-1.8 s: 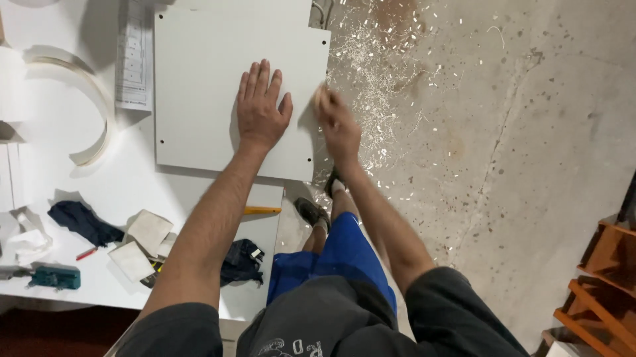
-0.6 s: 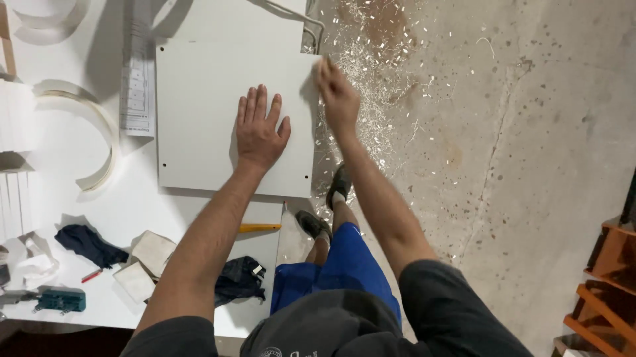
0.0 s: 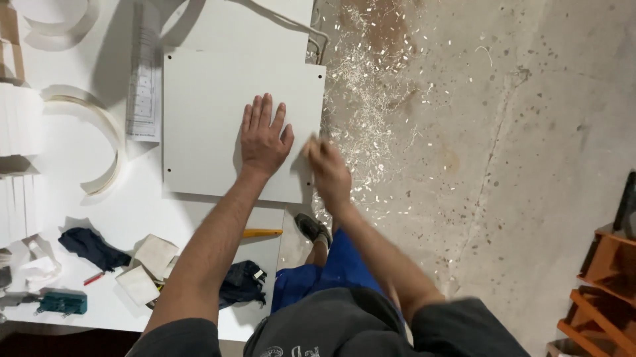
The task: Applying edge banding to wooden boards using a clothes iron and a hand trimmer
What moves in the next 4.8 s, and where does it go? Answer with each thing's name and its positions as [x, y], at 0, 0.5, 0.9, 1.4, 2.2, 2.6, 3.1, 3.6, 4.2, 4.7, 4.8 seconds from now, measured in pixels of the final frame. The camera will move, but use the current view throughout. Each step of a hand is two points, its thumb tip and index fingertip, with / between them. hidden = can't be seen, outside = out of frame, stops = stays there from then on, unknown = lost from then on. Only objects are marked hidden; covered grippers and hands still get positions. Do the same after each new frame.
wooden sanding block: [311, 148] [305, 191] [308, 179] [303, 198] [247, 201] stops
left hand: [290, 127]/[284, 108] [284, 127]/[284, 108] [283, 126]/[284, 108] [280, 125]/[282, 107] [270, 120]/[270, 113] stops
right hand: [313, 147]/[314, 135] [305, 184]/[305, 174] [317, 184]/[307, 161] [311, 200]/[303, 183] [296, 167]/[279, 146] [309, 76]/[319, 81] [306, 209]/[313, 196] [312, 161]/[317, 150] [322, 76]/[322, 75] [310, 176]/[310, 173] [306, 193]/[309, 182]

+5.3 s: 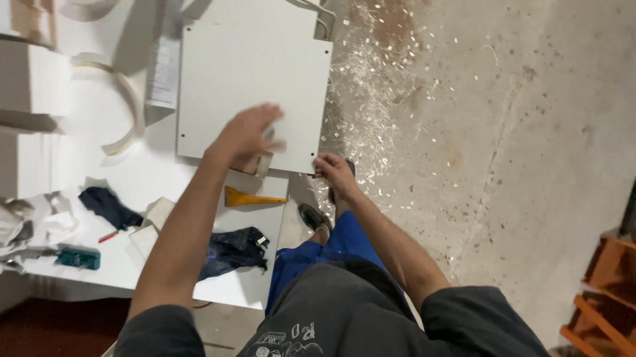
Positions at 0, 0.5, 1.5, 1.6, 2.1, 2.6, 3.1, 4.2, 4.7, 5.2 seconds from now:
white square board: [254, 98] [254, 98] [253, 95] [262, 97] [277, 104] [265, 105] [259, 99] stops
wooden sanding block: [253, 164] [205, 181] [186, 191] stops
teal edge trimmer: hidden hidden outside outside outside outside outside [330, 186] [321, 178] [330, 132]
left hand: [278, 142]/[279, 114] [202, 188]/[207, 167] [128, 96]/[130, 63] [145, 116]/[135, 73] [211, 115]/[202, 97] [214, 99]/[189, 96] [300, 82]/[277, 54] [296, 82]/[274, 54] [295, 82]/[274, 53] [300, 88]/[285, 59]
right hand: [317, 158]/[315, 155] [332, 122]/[330, 117] [365, 108]/[363, 89] [374, 95]/[378, 79] [339, 109]/[343, 117] [311, 102]/[316, 110] outside [332, 183]/[334, 169] [323, 173]/[327, 160] [331, 124]/[340, 111]

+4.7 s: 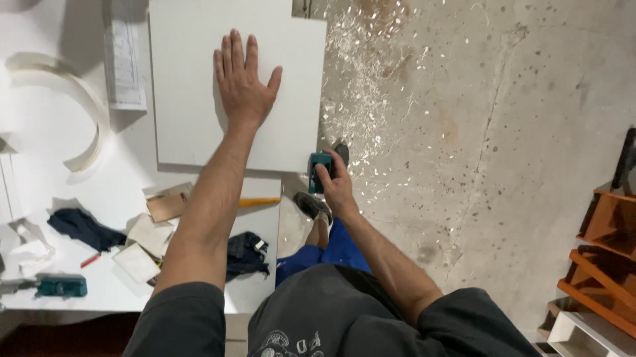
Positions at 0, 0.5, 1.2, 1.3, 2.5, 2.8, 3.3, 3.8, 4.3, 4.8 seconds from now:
wooden sanding block: [169, 204] [169, 204] [169, 204] [169, 204] [169, 204] [166, 201] [327, 180] [317, 159] [320, 86] [324, 38]
teal edge trimmer: [319, 173] [324, 121] outside outside hidden hidden hidden hidden hidden hidden
left hand: [278, 66]/[250, 34] [285, 73]/[264, 40] [286, 73]/[270, 41] [285, 72]/[270, 41] [175, 118]/[174, 106] [169, 122]/[161, 112] [273, 85]/[267, 66] [291, 76]/[280, 48] [293, 78]/[283, 50] [297, 79]/[286, 51]
right hand: [320, 166]/[323, 151] [324, 111]/[332, 95] outside outside [194, 222]/[177, 196] [170, 209]/[166, 200] [335, 171]/[330, 162] [315, 174]/[319, 160] [319, 110]/[323, 96] [326, 63]/[323, 43]

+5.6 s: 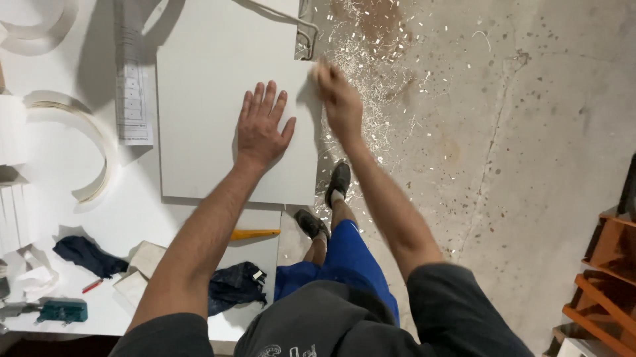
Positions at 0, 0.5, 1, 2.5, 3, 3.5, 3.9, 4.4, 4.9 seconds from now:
wooden sanding block: [320, 73] [314, 181] [312, 150] [263, 193] stops
yellow scraper: [251, 234] [251, 234] [251, 234] [251, 234] [243, 238] [300, 230] [301, 225] [305, 193] [315, 116]
left hand: [294, 117]/[286, 92] [292, 115]/[284, 91] [290, 116]/[282, 91] [282, 115]/[280, 92] stops
right hand: [323, 88]/[321, 73] [319, 180]/[316, 164] [314, 167]/[313, 156] [245, 201]/[246, 202] [245, 241]/[241, 228] [301, 233]/[296, 230] [301, 224]/[299, 223] [306, 188]/[303, 189] [317, 108]/[314, 109]

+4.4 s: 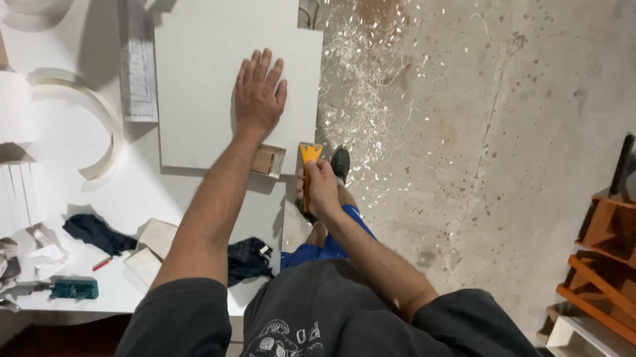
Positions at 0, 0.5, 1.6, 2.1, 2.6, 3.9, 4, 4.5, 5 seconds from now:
wooden sanding block: [267, 161] [267, 161] [267, 161] [267, 161] [255, 157] [323, 91] [318, 153] [319, 129] [320, 65]
yellow scraper: [309, 167] [318, 89] [369, 178] [229, 217] [257, 212] stops
left hand: [285, 82]/[282, 61] [286, 84]/[282, 64] [377, 144]/[370, 149] [191, 196]/[197, 212] [206, 197]/[208, 205] [298, 91]/[285, 64] stops
right hand: [310, 161]/[307, 163] [321, 80]/[317, 82] [367, 193]/[368, 180] [233, 214]/[231, 207] [254, 169]/[256, 155] [320, 116]/[321, 102] [319, 156]/[318, 144] [317, 131]/[316, 118] [318, 77]/[315, 65]

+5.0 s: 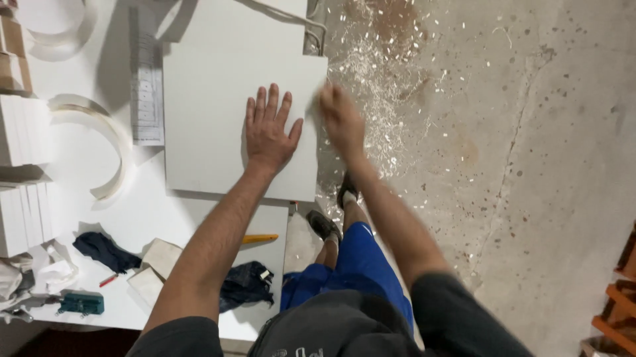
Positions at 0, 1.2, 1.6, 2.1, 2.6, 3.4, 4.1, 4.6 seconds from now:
wooden sanding block: [325, 94] [319, 105] [314, 178] [315, 173] [295, 235] [268, 223] stops
left hand: [303, 120]/[290, 94] [293, 116]/[288, 95] [293, 117]/[288, 96] [291, 118]/[287, 96] [288, 117]/[286, 95] [281, 120]/[284, 102] stops
right hand: [323, 106]/[320, 94] [310, 116]/[315, 104] [313, 179]/[313, 167] [310, 176]/[313, 161] [288, 245]/[288, 236] [326, 36]/[340, 31] [306, 199]/[311, 188] [309, 166]/[314, 162]

